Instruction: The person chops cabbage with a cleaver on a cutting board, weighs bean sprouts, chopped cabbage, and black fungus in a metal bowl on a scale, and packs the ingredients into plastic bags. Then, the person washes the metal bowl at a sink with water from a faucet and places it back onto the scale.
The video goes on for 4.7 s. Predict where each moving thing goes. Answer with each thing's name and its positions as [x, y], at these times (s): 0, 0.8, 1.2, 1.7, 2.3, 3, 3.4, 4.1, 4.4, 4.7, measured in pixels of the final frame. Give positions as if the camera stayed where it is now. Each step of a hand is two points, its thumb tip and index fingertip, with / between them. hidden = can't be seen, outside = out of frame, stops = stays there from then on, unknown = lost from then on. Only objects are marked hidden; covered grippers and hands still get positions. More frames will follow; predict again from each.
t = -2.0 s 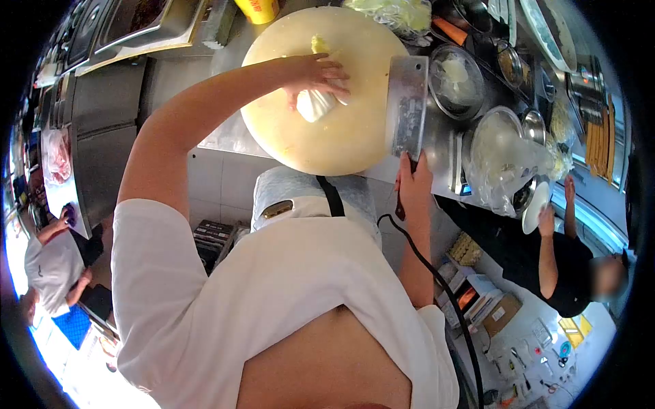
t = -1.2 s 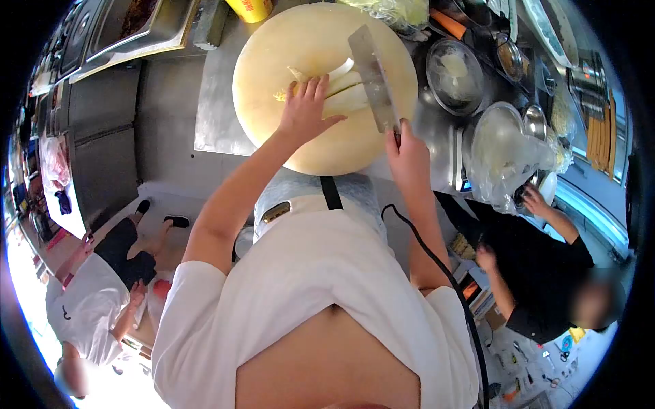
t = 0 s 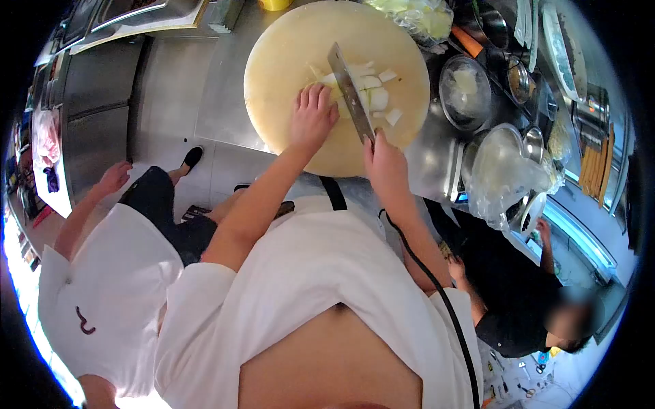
cleaver with wooden handle: [353, 98] [334, 101] [345, 97] [405, 159] [370, 137] [468, 188] [517, 262] [525, 232] [527, 239] [537, 255]
napa cabbage: [346, 94] [351, 95] [352, 93] [351, 95] [355, 81] [461, 122] [530, 216] [487, 155] [495, 169] [499, 164]
left hand: [334, 107]/[327, 88] [323, 117]/[315, 98] [330, 126]/[326, 100] [331, 72]/[328, 52] [380, 117]/[387, 96] [495, 189]/[518, 184] [529, 247]/[542, 237] [508, 182]/[514, 163] [515, 194]/[521, 179] [550, 191]/[554, 182]
right hand: [366, 142]/[372, 137] [351, 144]/[358, 141] [361, 137]/[367, 138] [399, 180]/[393, 184] [363, 150]/[360, 151] [454, 216]/[450, 210] [511, 267]/[509, 264] [523, 238]/[519, 236] [524, 250]/[520, 249] [531, 265]/[530, 263]

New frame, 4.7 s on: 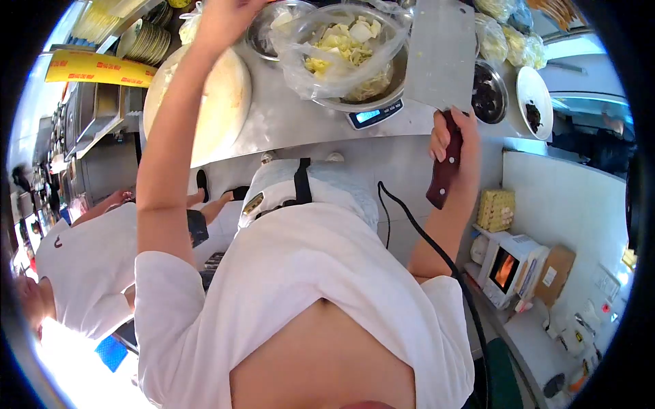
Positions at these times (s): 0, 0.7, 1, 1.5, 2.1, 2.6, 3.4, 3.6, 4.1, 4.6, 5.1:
cleaver with wooden handle: [442, 77] [243, 89] [226, 116] [226, 117] [199, 108] [239, 58] [387, 55] [389, 54] [242, 52] [183, 97] [179, 109]
left hand: outside [177, 75]/[167, 65] [191, 73]/[191, 58] [162, 96]/[156, 86] [185, 88]/[180, 76] [209, 18]/outside [323, 35]/[339, 24] [221, 46]/[226, 34] [179, 115]/[177, 102] [174, 139]/[176, 135] [144, 120]/[142, 114]
right hand: [455, 104]/[448, 104] [243, 110]/[248, 115] [224, 130]/[230, 137] [220, 132]/[224, 138] [187, 123]/[191, 127] [197, 90]/[202, 95] [370, 73]/[369, 78] [375, 81]/[374, 91] [220, 101]/[225, 105] [185, 117]/[185, 108] [186, 140]/[187, 127]

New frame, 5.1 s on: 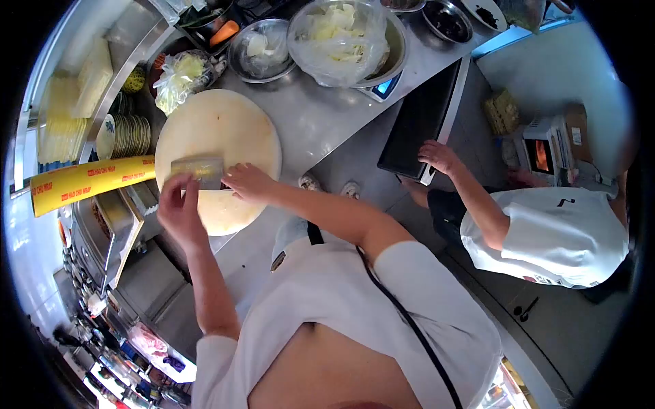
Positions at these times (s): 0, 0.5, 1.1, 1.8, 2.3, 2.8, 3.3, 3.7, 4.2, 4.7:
black fungus pieces: [447, 21] [447, 21] [447, 21] [447, 21] [447, 21] [445, 20] [445, 27] outside [332, 45] [332, 45]
left hand: [195, 181]/[189, 175] [353, 34]/[353, 30] [333, 88]/[343, 69] [269, 120]/[273, 100] [276, 92]/[275, 72] [297, 70]/[293, 53] [316, 25]/[316, 19] [308, 47]/[303, 32] [305, 15]/[303, 6] [237, 43]/[233, 30]
right hand: [236, 194]/[229, 180] [404, 195]/[402, 185] [497, 395]/[511, 399] [515, 323]/[550, 308] [439, 21]/[441, 1] [425, 15]/[428, 6] [452, 14]/[456, 12] outside outside [457, 15]/[460, 17]

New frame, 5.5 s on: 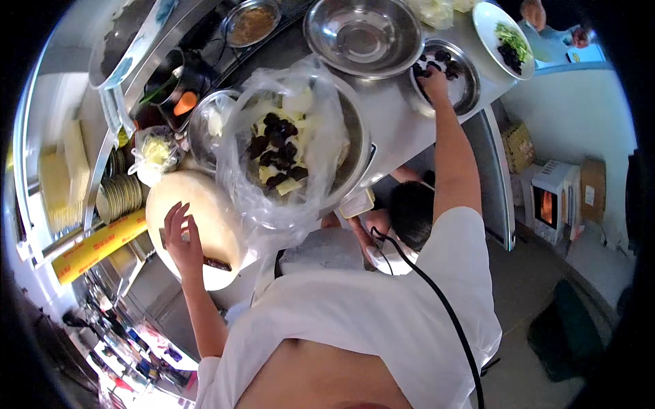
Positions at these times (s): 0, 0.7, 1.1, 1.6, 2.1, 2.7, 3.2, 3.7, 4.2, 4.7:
right hand: [419, 77]/[426, 71] [260, 163]/[257, 144] unknown

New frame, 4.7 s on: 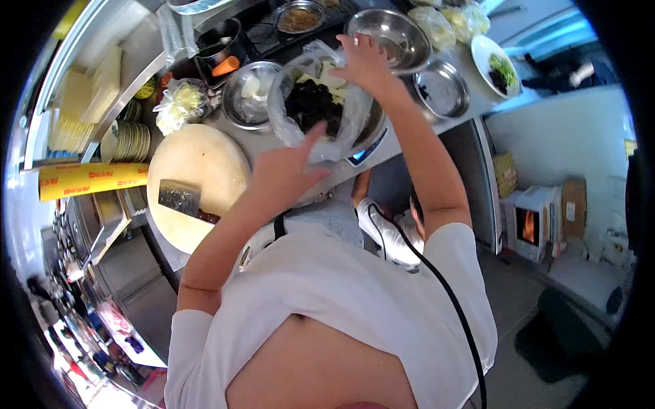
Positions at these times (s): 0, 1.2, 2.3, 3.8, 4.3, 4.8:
clear plastic bag of vegetables: [317, 102] hidden [137, 276] [258, 223] [394, 274] [535, 306]
black fungus pieces: [312, 105] hidden [158, 281] hidden hidden [528, 271]

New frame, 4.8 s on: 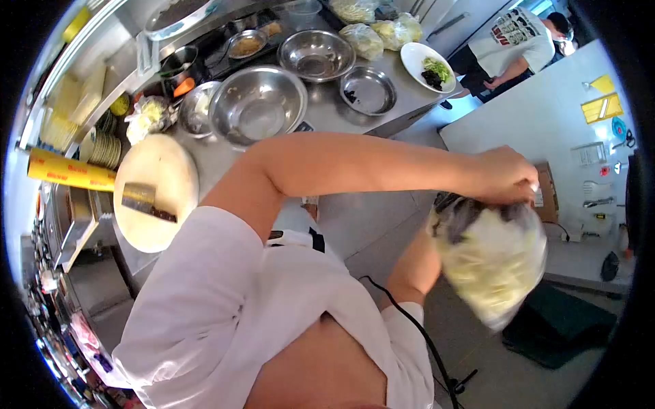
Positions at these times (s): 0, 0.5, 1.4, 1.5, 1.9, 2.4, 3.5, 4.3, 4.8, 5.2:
clear plastic bag of vegetables: [489, 254] [419, 79] [434, 80] [440, 78] [423, 56] [395, 79] [381, 52] [389, 23] [388, 17] [388, 17]
large metal bowl: [258, 106] [258, 106] [258, 106] [258, 106] [258, 106] [258, 106] [258, 106] [258, 106] [257, 108] [293, 58]
left hand: [527, 201]/[522, 198] [447, 82]/[445, 81] [454, 79]/[453, 72] [452, 74]/[452, 66] [429, 59]/[435, 49] [396, 71]/[396, 59] [396, 55]/[395, 38] [324, 104]/[317, 119] [286, 126]/[287, 126] [312, 90]/[312, 91]
right hand: [480, 161]/[468, 163] [452, 96]/[448, 101] [452, 80]/[450, 71] [454, 78]/[450, 69] [444, 70]/[441, 61] [415, 74]/[409, 67] [402, 30]/[401, 30] [393, 10]/[391, 13] [395, 18]/[393, 10] [345, 46]/[346, 53]

